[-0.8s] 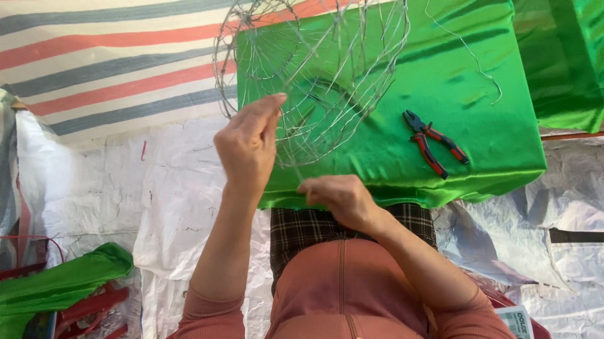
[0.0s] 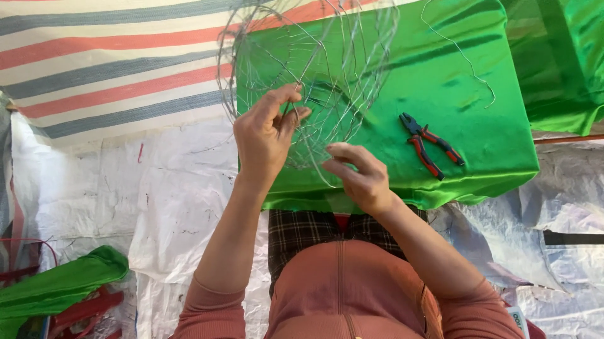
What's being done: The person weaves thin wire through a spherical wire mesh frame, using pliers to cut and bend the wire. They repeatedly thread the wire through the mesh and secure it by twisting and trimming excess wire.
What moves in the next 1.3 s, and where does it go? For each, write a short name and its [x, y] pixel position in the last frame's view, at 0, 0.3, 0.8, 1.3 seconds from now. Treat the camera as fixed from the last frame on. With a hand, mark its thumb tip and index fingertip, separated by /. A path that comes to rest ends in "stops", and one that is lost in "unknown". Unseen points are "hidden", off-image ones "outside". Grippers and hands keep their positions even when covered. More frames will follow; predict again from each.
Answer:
left hand: [307, 109]/[298, 99] [310, 110]/[306, 103] [302, 117]/[312, 106] [300, 121]/[314, 100]
right hand: [339, 165]/[323, 167] [304, 164]/[301, 172] [314, 137]/[309, 142] [305, 147]/[307, 155]

